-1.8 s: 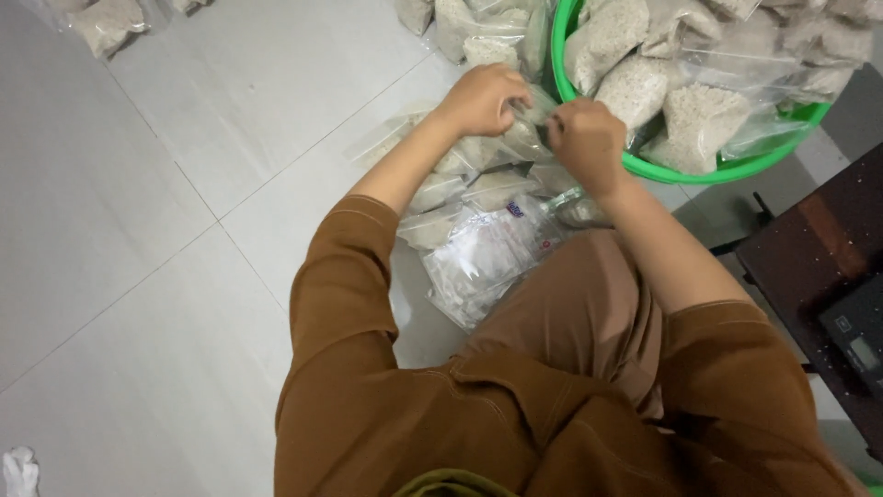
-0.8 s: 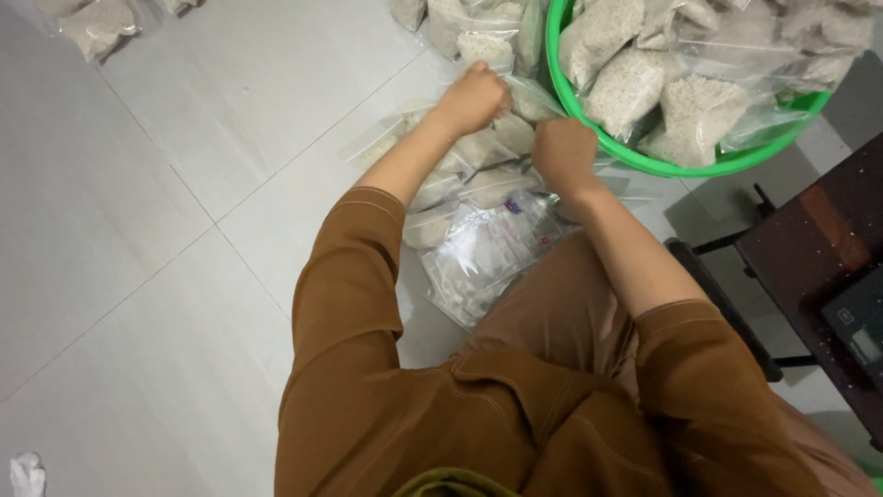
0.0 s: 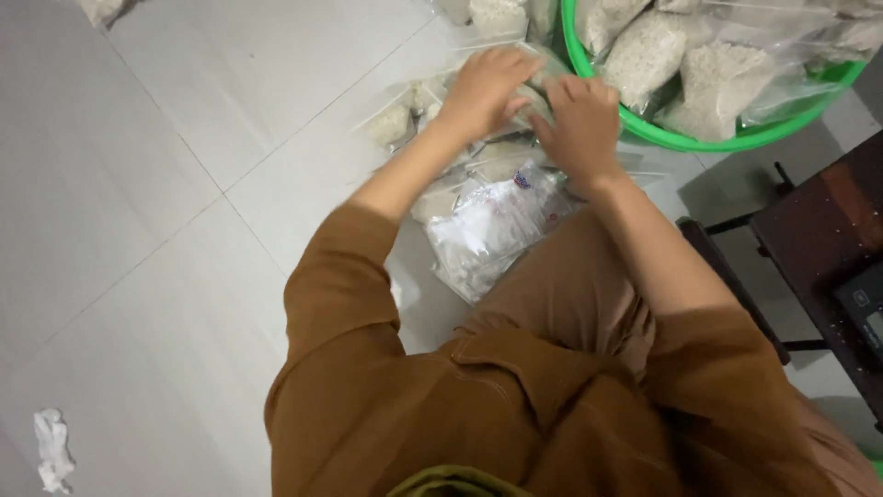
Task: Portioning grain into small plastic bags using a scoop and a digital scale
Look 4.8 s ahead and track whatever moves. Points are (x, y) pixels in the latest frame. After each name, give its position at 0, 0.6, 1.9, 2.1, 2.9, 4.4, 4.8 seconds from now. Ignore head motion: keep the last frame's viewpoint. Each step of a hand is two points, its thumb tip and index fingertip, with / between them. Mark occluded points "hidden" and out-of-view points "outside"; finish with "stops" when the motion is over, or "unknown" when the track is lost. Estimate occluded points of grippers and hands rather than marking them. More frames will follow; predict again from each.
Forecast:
clear zip bag for grain: hidden (479, 230) (665, 200) (775, 252) outside outside outside
sealed bag of grain: (537, 86) (506, 122) hidden hidden hidden hidden hidden
left hand: (527, 104)/(542, 60) (479, 273)/(474, 252) (700, 266)/(732, 184) (805, 315)/(851, 237) outside outside outside
right hand: (530, 112)/(545, 83) (504, 221)/(499, 209) (727, 244)/(729, 236) (821, 295)/(825, 287) outside outside outside

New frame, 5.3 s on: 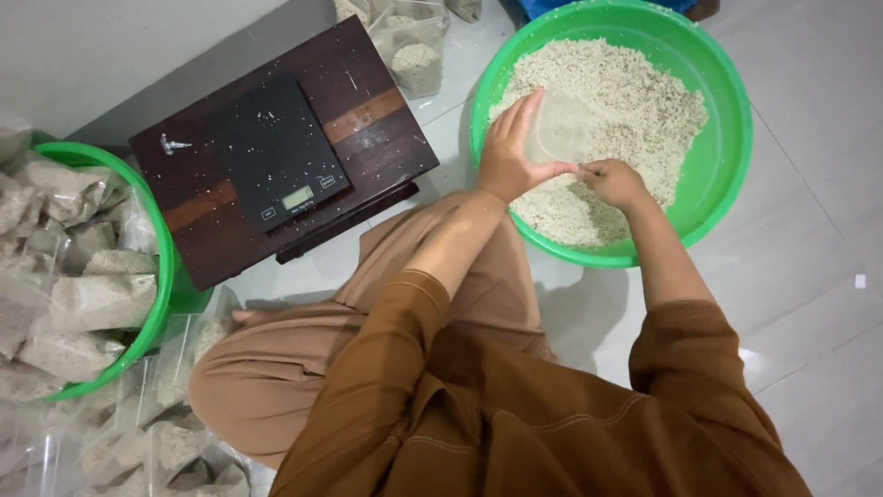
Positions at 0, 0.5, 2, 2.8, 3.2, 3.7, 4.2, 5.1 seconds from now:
clear zip bag for grain: (560, 130) (572, 130) (572, 130) (580, 131) (581, 133) (574, 135) (576, 137) (581, 137)
cream plastic scoop: (574, 166) (666, 103) (576, 191) (625, 119) (610, 131) (609, 184) (597, 178) (622, 128)
left hand: (579, 172)/(539, 92) (585, 169)/(551, 96) (586, 158)/(550, 100) (584, 168)/(554, 106) stops
right hand: (580, 175)/(582, 176) (700, 135)/(699, 136) (601, 205)/(598, 207) (664, 164)/(657, 160) (633, 177)/(642, 165) (641, 195)/(648, 198) (620, 193)/(615, 191) (641, 186)/(647, 172)

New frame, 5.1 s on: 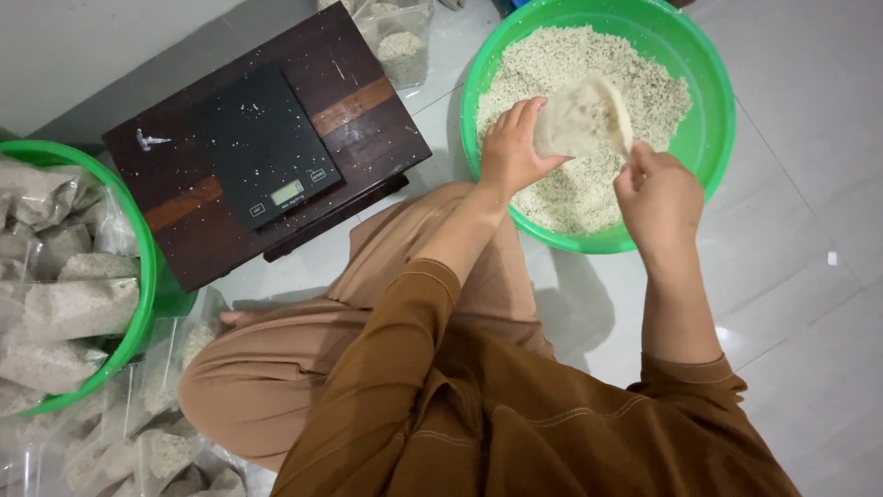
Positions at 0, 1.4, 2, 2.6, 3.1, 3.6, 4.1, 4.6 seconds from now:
cream plastic scoop: (610, 113) (639, 107) (600, 125) (587, 173) (592, 162) (630, 109) (641, 111) (576, 183)
right hand: (629, 171)/(634, 158) (665, 151)/(657, 147) (616, 180)/(626, 156) (614, 179)/(614, 182) (616, 171)/(607, 174) (672, 159)/(670, 145) (672, 166)/(675, 146) (582, 160)/(589, 157)

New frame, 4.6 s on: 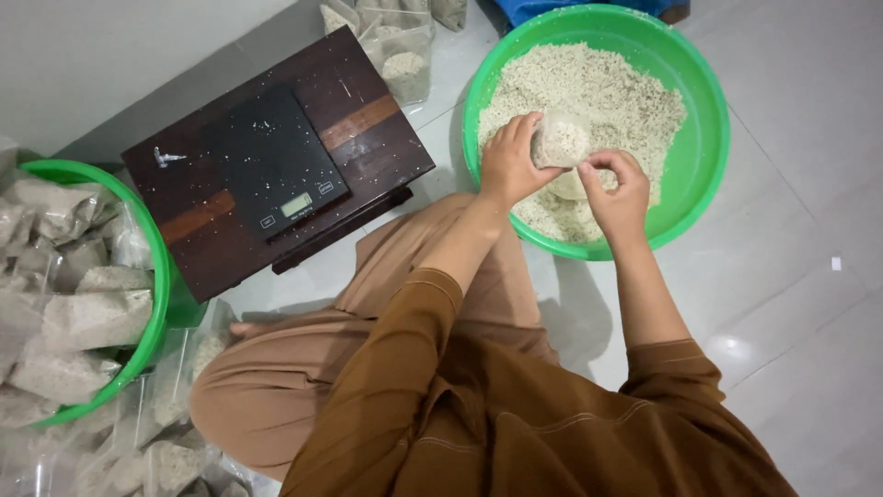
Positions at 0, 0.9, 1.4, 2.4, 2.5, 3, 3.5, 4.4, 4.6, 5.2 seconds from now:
clear zip bag for grain: (560, 139) (587, 119) (573, 130) (552, 137) (536, 119) (229, 120) (207, 141) (201, 146) (216, 140) (226, 140)
left hand: (564, 171)/(541, 113) (578, 197)/(546, 106) (585, 191)/(545, 102) (524, 133)/(523, 124) (502, 123)/(500, 113) (177, 115)/(170, 101) (178, 151)/(158, 123) (142, 136)/(132, 124) (182, 158)/(168, 140) (195, 173)/(191, 162)
right hand: (581, 166)/(588, 162) (636, 117)/(635, 123) (609, 130)/(605, 136) (593, 123)/(594, 122) (585, 106)/(586, 101) (278, 36)/(274, 33) (248, 105)/(210, 78) (223, 95)/(215, 90) (253, 125)/(234, 108) (270, 135)/(265, 130)

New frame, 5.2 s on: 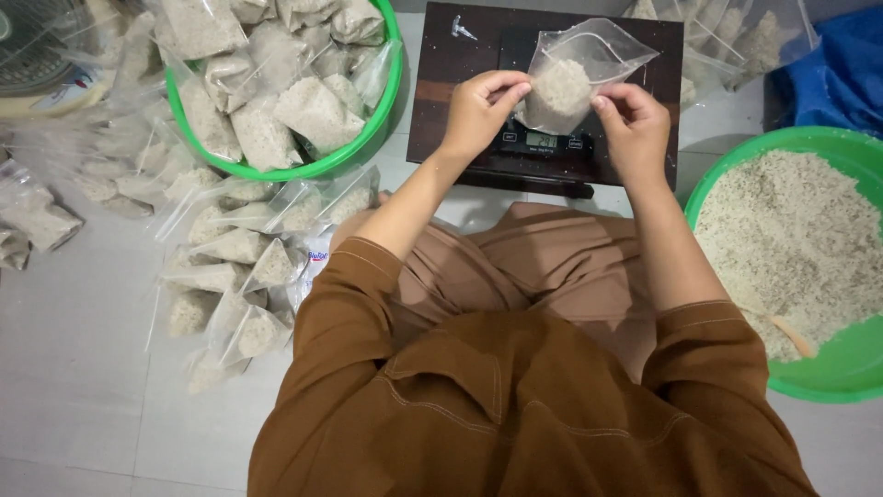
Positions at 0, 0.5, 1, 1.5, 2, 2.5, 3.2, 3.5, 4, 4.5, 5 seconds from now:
clear zip bag for grain: (567, 83) (565, 82) (666, 141) (816, 256) (799, 245) (811, 250) (812, 250) (823, 249) (823, 251) (804, 250) (812, 250)
cream plastic scoop: (775, 323) (775, 323) (775, 323) (758, 313) (826, 281) (800, 289) outside outside outside (756, 329) (750, 321)
left hand: (526, 91)/(530, 81) (535, 133)/(529, 61) (675, 184)/(673, 110) (798, 293)/(818, 224) (789, 277)/(802, 213) (790, 280)/(804, 216) (780, 273)/(799, 217) (780, 273)/(800, 219) (778, 272)/(797, 221) (782, 280)/(789, 219) (791, 286)/(794, 220)
right hand: (597, 102)/(598, 96) (592, 109)/(591, 103) (772, 204)/(768, 187) (785, 338)/(775, 336) (839, 309)/(837, 320) (817, 310)/(802, 312) outside outside outside (797, 356)/(788, 361) (834, 285)/(864, 276)

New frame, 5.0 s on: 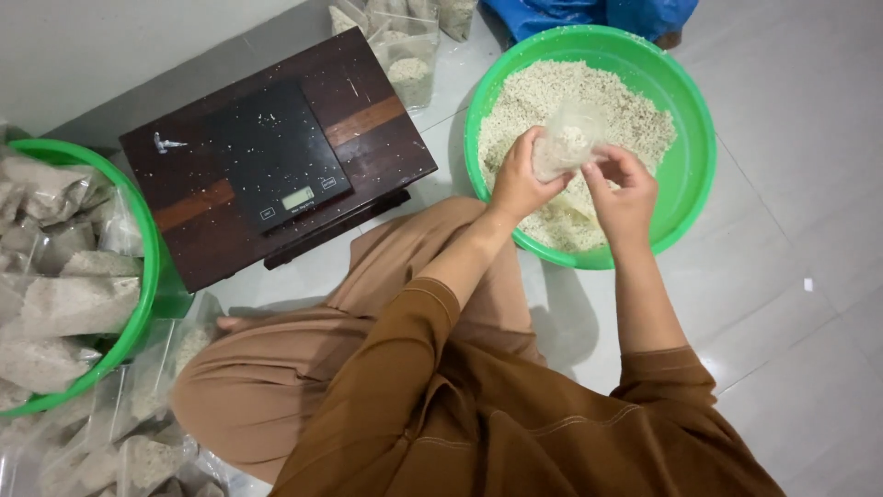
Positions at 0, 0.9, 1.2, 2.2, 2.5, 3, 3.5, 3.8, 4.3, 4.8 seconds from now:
clear zip bag for grain: (567, 144) (588, 129) (584, 141) (397, 123) (245, 126) (226, 125) (232, 127) (232, 127) (232, 127) (221, 104)
left hand: (574, 179)/(542, 127) (577, 192)/(551, 144) (590, 219)/(556, 139) (352, 120)/(357, 106) (186, 137)/(187, 125) (190, 160)/(164, 137) (153, 299)/(126, 286) (169, 298)/(151, 288) (201, 253)/(149, 248) (274, 100)/(162, 115)
right hand: (589, 168)/(600, 149) (630, 132)/(629, 140) (633, 132)/(633, 138) (436, 91)/(436, 88) (280, 76)/(273, 70) (280, 143)/(249, 95) (383, 156)/(384, 120) (385, 173)/(380, 146) (381, 172)/(368, 152) (385, 186)/(371, 164)

